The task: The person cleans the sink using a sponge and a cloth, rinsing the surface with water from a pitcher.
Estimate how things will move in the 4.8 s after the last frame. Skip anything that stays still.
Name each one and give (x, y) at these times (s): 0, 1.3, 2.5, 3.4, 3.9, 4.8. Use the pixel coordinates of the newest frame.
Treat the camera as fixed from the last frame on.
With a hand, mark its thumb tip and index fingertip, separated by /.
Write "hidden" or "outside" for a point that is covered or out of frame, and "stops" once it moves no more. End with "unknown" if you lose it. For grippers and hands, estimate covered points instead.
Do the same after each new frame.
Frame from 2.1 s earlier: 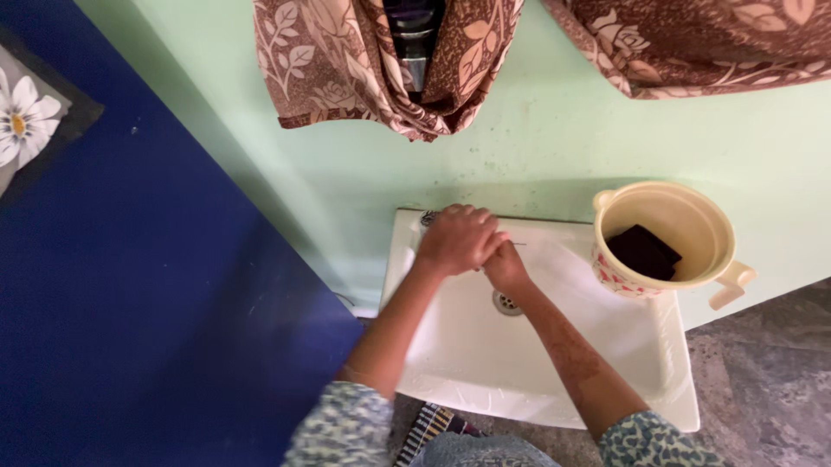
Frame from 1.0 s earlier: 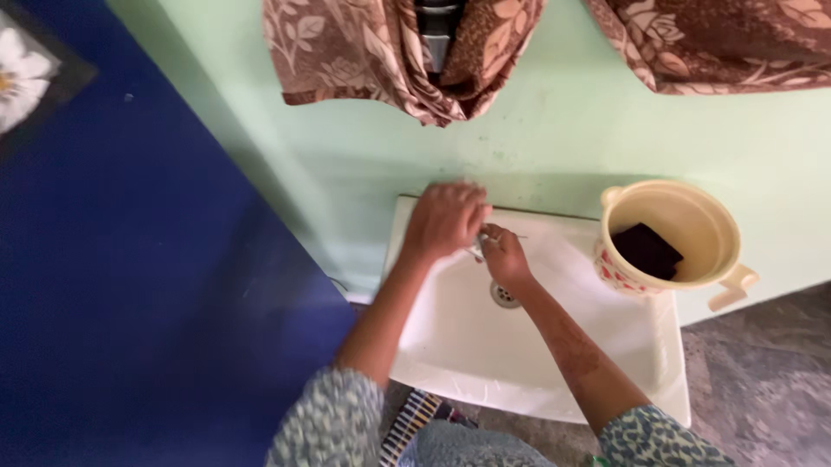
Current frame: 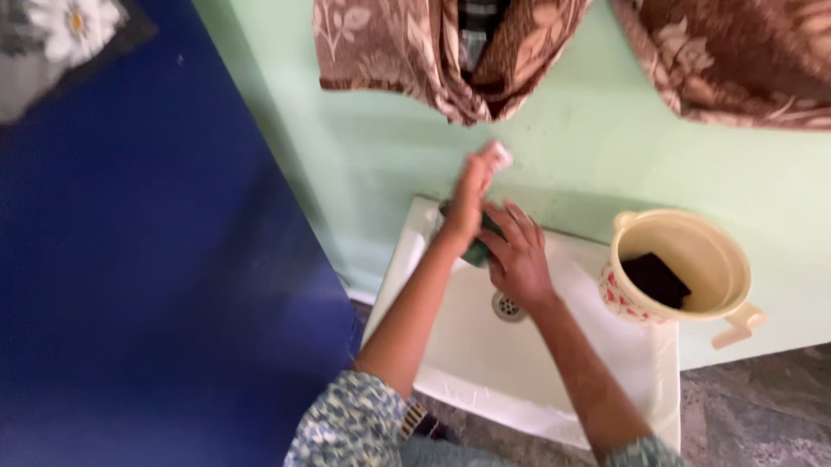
green scouring sponge: (479, 241) (484, 203) (481, 214) (539, 217) (476, 235) (461, 206)
left hand: (476, 156)/(500, 142) (399, 243)/(403, 231) (398, 252)/(407, 244) (396, 254)/(405, 246) (407, 255)/(416, 249) (435, 265)/(440, 254)
right hand: (496, 256)/(485, 225) (536, 201)/(484, 190) (534, 211)/(485, 189) (537, 235)/(534, 207) (446, 265)/(465, 225) (479, 213)/(454, 180)

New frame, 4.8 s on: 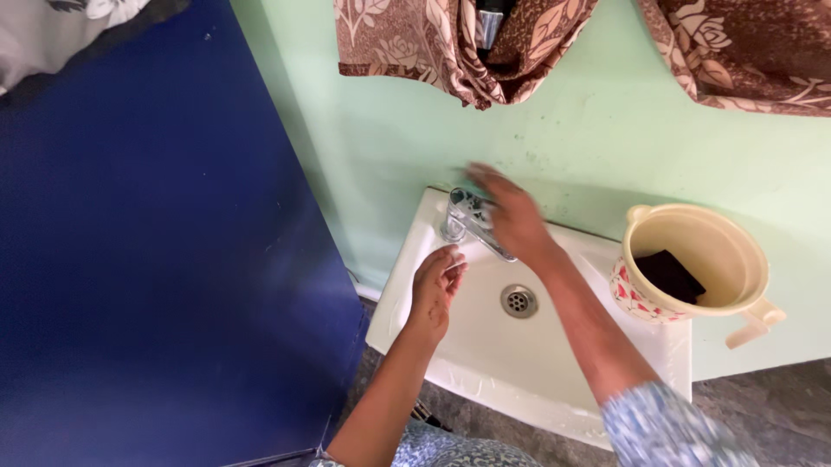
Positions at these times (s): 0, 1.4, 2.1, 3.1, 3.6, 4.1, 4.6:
green scouring sponge: (478, 201) (448, 226) (453, 224) (485, 293) (476, 319) (473, 266) (450, 242)
left hand: (448, 260)/(453, 250) (452, 236)/(448, 218) (472, 230)/(475, 208) (479, 251)/(443, 214) (471, 230)/(467, 210) (447, 233)/(446, 214) (421, 241)/(420, 234)
right hand: (496, 209)/(472, 175) (481, 248)/(497, 222) (485, 247)/(502, 241) (486, 256)/(501, 237) (467, 342)/(478, 305) (504, 276)/(502, 257) (459, 258)/(496, 250)

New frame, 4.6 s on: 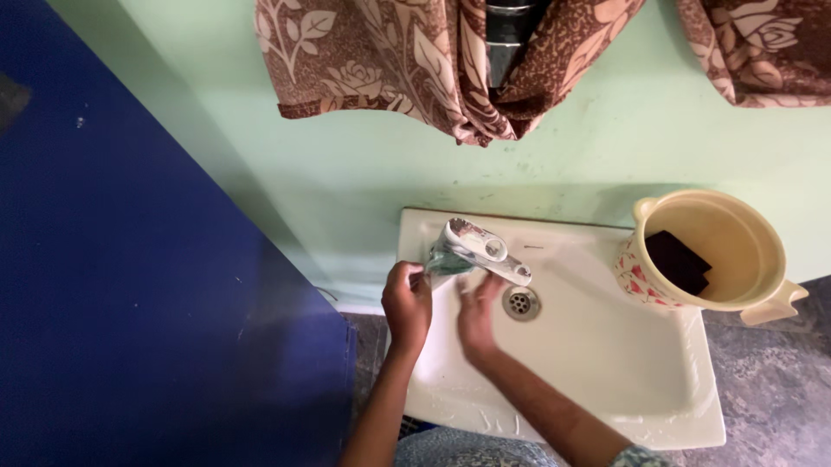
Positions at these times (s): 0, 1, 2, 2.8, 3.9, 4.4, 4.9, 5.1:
green scouring sponge: (448, 262) (436, 239) (495, 213) (554, 246) (471, 332) (446, 347) (451, 336) (502, 312)
left hand: (422, 274)/(420, 267) (403, 281)/(409, 276) (431, 302)/(442, 298) stops
right hand: (463, 279)/(499, 260) (437, 268)/(441, 239) (481, 268)/(474, 239) (559, 278)/(542, 253) (485, 357)/(467, 324) (451, 352)/(448, 341) (455, 340)/(448, 325) (500, 315)/(501, 313)

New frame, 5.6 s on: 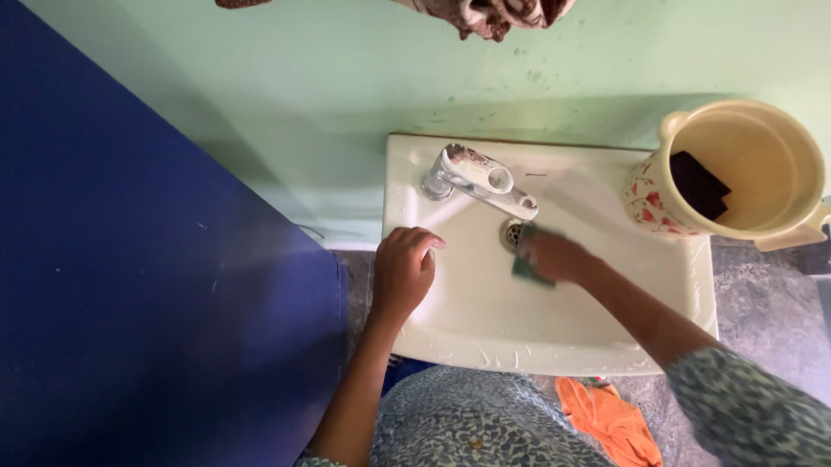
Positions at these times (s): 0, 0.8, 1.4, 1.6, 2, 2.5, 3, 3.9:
green scouring sponge: (528, 257) (502, 294) (552, 309) (436, 338) (403, 182) (405, 244) (439, 304) (700, 281)
left hand: (426, 251)/(438, 243) (427, 250)/(437, 245) (403, 239)/(418, 227) (361, 244)/(366, 232) (327, 260)/(329, 249) (328, 271)/(332, 261) (368, 277)/(376, 270) (473, 310)/(467, 313)
right hand: (533, 264)/(526, 259) (492, 300)/(500, 300) (549, 327)/(531, 305) (437, 343)/(422, 296) (372, 230)/(358, 184) (380, 289)/(364, 240) (391, 339)/(396, 287) (675, 284)/(725, 250)

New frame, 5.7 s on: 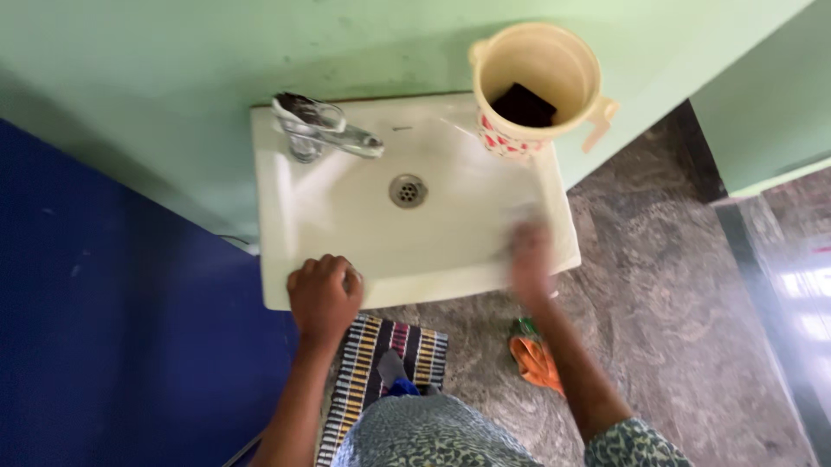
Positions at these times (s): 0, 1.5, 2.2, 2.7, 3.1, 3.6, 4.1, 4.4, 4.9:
green scouring sponge: (523, 227) (412, 251) (459, 244) (453, 246) (485, 230) (468, 193) (441, 152) (460, 174) (448, 171)
cream plastic pitcher with red flowers: (534, 88) (534, 88) (534, 88) (534, 88) (534, 88) (534, 88) (520, 102) (537, 99) (557, 93)
left hand: (350, 270)/(344, 273) (466, 246)/(446, 268) (500, 250)/(484, 247) (490, 252)/(476, 240) (533, 210)/(500, 201) (472, 160)/(450, 167) (436, 146)/(439, 145) (445, 146)/(437, 162) (432, 154)/(433, 162)
right hand: (498, 248)/(499, 249) (532, 230)/(516, 223) (539, 222)/(523, 204) (545, 219)/(534, 195) (557, 206)/(554, 188) (561, 210)/(556, 183) (560, 209)/(556, 182) (581, 190)/(582, 164) (568, 169)/(583, 165)

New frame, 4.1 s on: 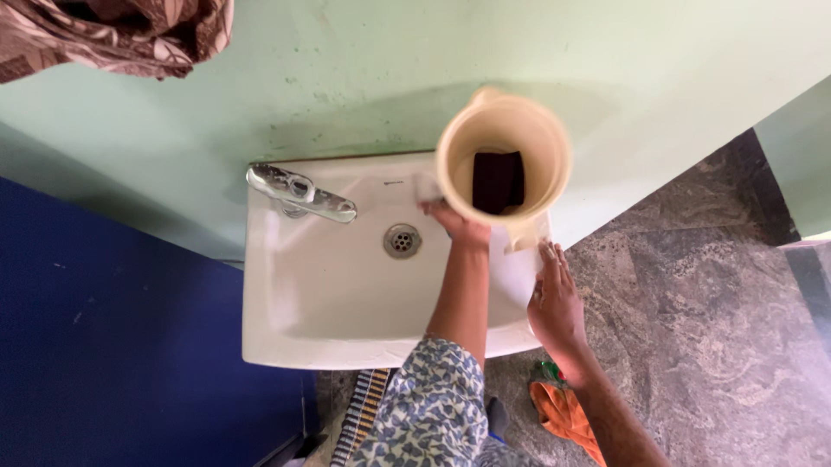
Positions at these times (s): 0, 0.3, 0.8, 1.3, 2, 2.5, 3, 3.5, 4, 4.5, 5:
green scouring sponge: (435, 197) (455, 219) (444, 216) (484, 170) (450, 165) (343, 234) (300, 294) (351, 313) (400, 275) (380, 343) (530, 297)
cream plastic pitcher with red flowers: (503, 160) (523, 154) (519, 164) (630, 195) (599, 178) (515, 157) (507, 143) stops
left hand: (427, 194)/(436, 188) (438, 193)/(434, 205) (425, 200)/(431, 204) (514, 212)/(519, 176) (451, 197)/(478, 173) (359, 265)/(362, 241) (350, 324)/(349, 306) (322, 306)/(329, 298) (307, 336)/(311, 327) (351, 320)/(357, 323) (408, 328)/(398, 307)
right hand: (543, 277)/(542, 245) (562, 262)/(565, 233) (549, 237)/(569, 232) (672, 265)/(689, 256) (640, 248)/(655, 238) (551, 218)/(570, 210) (544, 235)/(598, 207) (347, 306)/(350, 302) (390, 281)/(392, 270) (377, 348)/(379, 322) (495, 329)/(497, 291)

